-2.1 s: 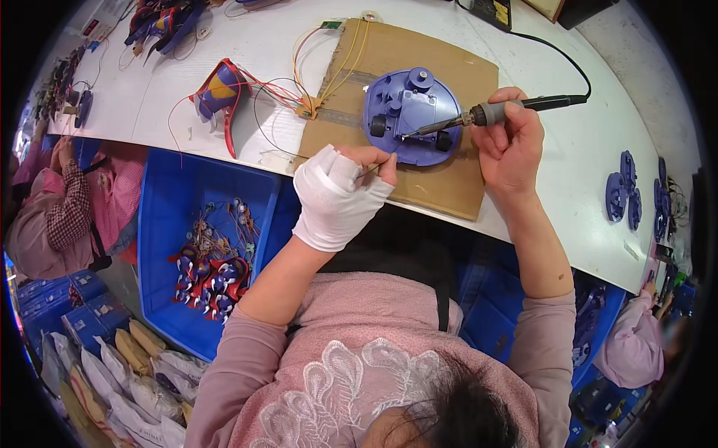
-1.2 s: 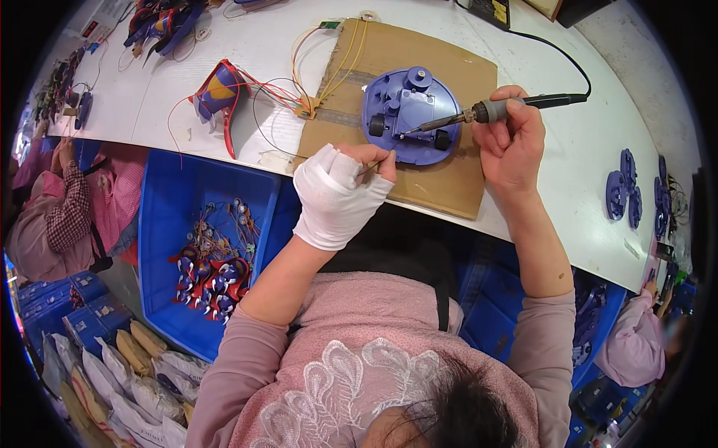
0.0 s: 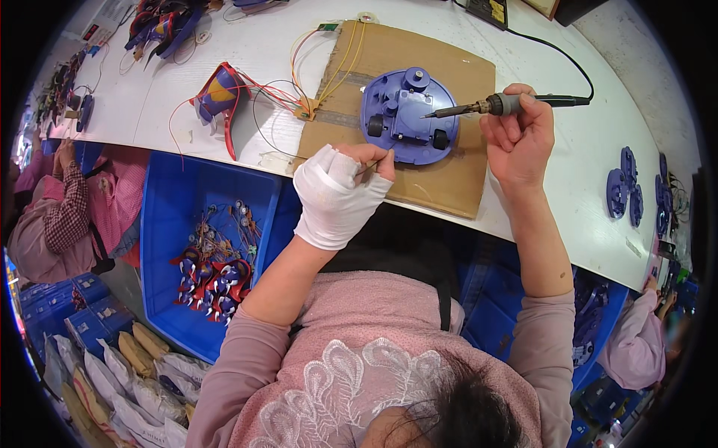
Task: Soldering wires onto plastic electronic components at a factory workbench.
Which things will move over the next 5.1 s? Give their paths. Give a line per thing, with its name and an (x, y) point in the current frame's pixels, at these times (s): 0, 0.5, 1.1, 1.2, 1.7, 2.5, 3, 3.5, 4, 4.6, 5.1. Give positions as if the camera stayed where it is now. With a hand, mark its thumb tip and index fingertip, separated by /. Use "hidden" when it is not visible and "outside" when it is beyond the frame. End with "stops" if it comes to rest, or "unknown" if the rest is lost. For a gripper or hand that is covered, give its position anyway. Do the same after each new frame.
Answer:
soldering iron: (504, 104) (503, 101) (509, 99) (509, 100) (515, 99) (522, 94) (530, 94) (532, 96) (518, 92) (500, 96) (497, 97)
red and purple toy body with wires: (219, 95) (219, 95) (219, 95) (219, 95) (219, 95) (219, 95) (219, 95) (219, 95) (223, 94) (233, 77) (225, 85)
right hand: (525, 96)/(509, 95) (526, 93)/(507, 90) (531, 92)/(512, 88) (531, 92)/(512, 88) (535, 93)/(517, 89) (537, 91)/(530, 98) (541, 91)/(536, 98) (545, 93)/(539, 101) (533, 87)/(523, 91) (520, 86)/(507, 90) (517, 90)/(504, 94)

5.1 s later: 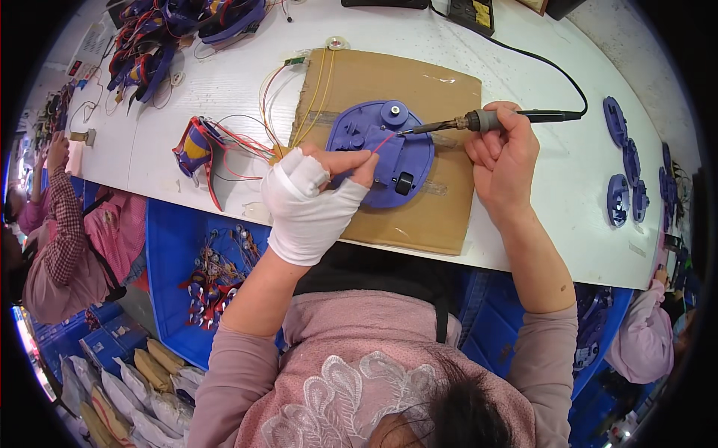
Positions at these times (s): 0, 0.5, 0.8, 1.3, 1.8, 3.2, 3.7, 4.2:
left hand: (365, 163)/(358, 161) (368, 170)/(365, 165) (369, 170)/(370, 163) (370, 169)/(375, 161) (371, 167)/(371, 159) (364, 165)/(364, 155) (369, 166)/(369, 158) (371, 163)/(371, 156)

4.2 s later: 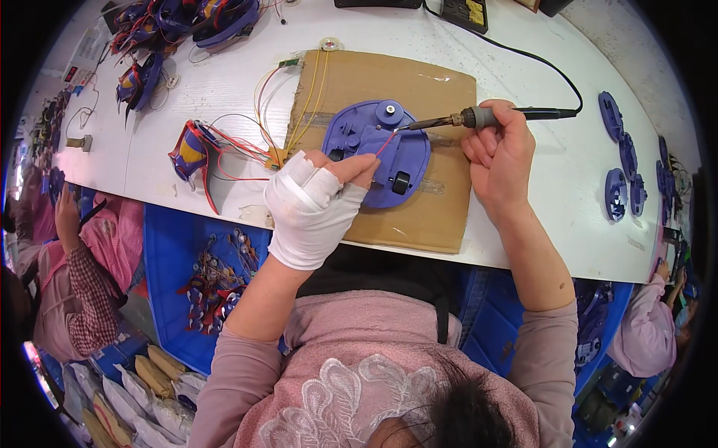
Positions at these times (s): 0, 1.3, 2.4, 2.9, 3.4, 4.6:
soldering iron: hidden (480, 115) (466, 99) (461, 95) (473, 103) (496, 109)
left hand: (366, 169)/(367, 161) (357, 162)/(356, 158) (362, 154)/(345, 146) (359, 150)/(345, 142) (364, 155)/(354, 146) (408, 191)/(365, 96)

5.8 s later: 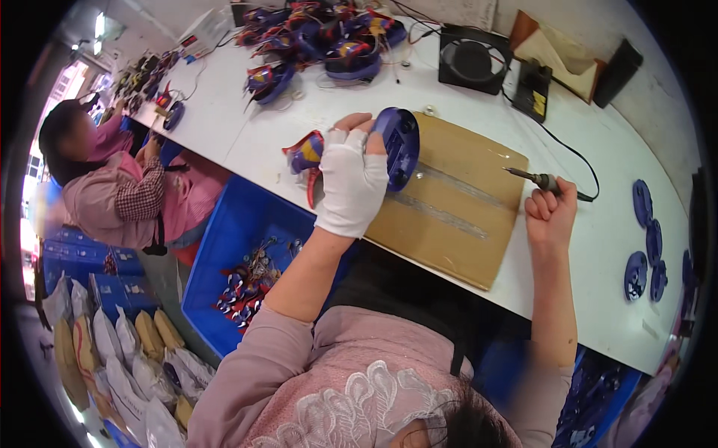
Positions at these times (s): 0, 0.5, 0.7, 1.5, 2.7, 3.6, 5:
soldering iron: (545, 181) (546, 179) (546, 179) hidden (553, 188) (503, 171) (535, 176)
purple wheeled toy base: (395, 149) (370, 144) (370, 144) (330, 106) (293, 76) (276, 90) (276, 90)
red and purple toy body with wires: (305, 155) (305, 155) (311, 156) (263, 96) (259, 73) (258, 81) (258, 81)
left hand: (387, 143)/(375, 118) (304, 133)/(281, 119) (322, 162)/(303, 147) (272, 121)/(242, 94) (308, 92)/(285, 60) (639, 277)/(652, 229) (585, 311)/(600, 282)

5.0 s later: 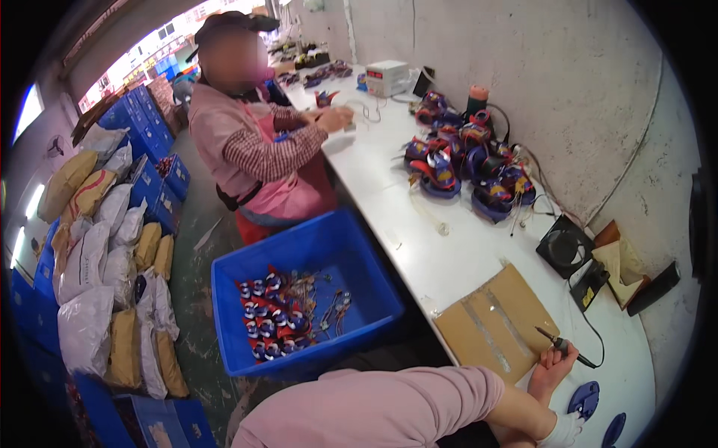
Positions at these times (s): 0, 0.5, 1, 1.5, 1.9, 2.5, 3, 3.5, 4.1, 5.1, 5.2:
soldering iron: (562, 345) (565, 340) (567, 351) (568, 348) (566, 351) (573, 354) (568, 358) (560, 356) (560, 354) (551, 353) (548, 353)
purple wheeled toy base: hidden outside (500, 320) (504, 330) (511, 328) (494, 324) stops
red and purple toy body with wires: hidden hidden hidden hidden hidden hidden hidden (284, 238) (417, 218) (398, 194) (398, 194)
left hand: outside/(563, 440) outside/(576, 434) (482, 347)/(506, 287) (465, 343)/(507, 298) (496, 356)/(531, 305) (322, 245)/(318, 245) (298, 320)/(298, 309) (279, 234)/(346, 233) (417, 234)/(442, 222) (385, 290)/(396, 291) (389, 291)/(399, 293)
right hand: (573, 342)/(566, 349) (575, 338)/(569, 344) (576, 351)/(570, 353) (577, 348)/(571, 350) (575, 350)/(569, 354) (579, 355)/(572, 361) (574, 359)/(568, 363) (569, 356)/(562, 362) (567, 355)/(561, 356) (561, 352)/(553, 352) (559, 353)/(552, 352)

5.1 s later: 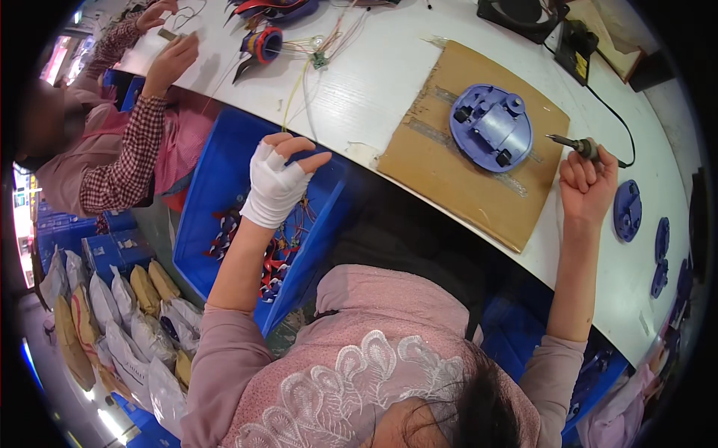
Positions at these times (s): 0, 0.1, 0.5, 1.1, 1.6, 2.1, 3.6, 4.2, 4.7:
soldering iron: (587, 148) (584, 149) (555, 141) (546, 128) (543, 129) (547, 135) (569, 144) stops
red and purple toy body with wires: (263, 46) (263, 46) (263, 46) (263, 46) (263, 46) (263, 46) (263, 46) (291, 47) (335, 35)
left hand: (311, 161)/(322, 156) (316, 160)/(327, 156) (472, 150)/(479, 140) (449, 136)/(444, 132) (445, 132)/(441, 130) (448, 136)/(447, 135) (208, 126)/(218, 124) (419, 81)/(417, 63) (487, 111)/(499, 101)
right hand: (600, 145)/(590, 146) (598, 146)/(589, 147) (578, 135)/(563, 133) (571, 122)/(557, 121) (569, 121)/(553, 118) (571, 129)/(555, 125) (590, 142)/(576, 135) stops

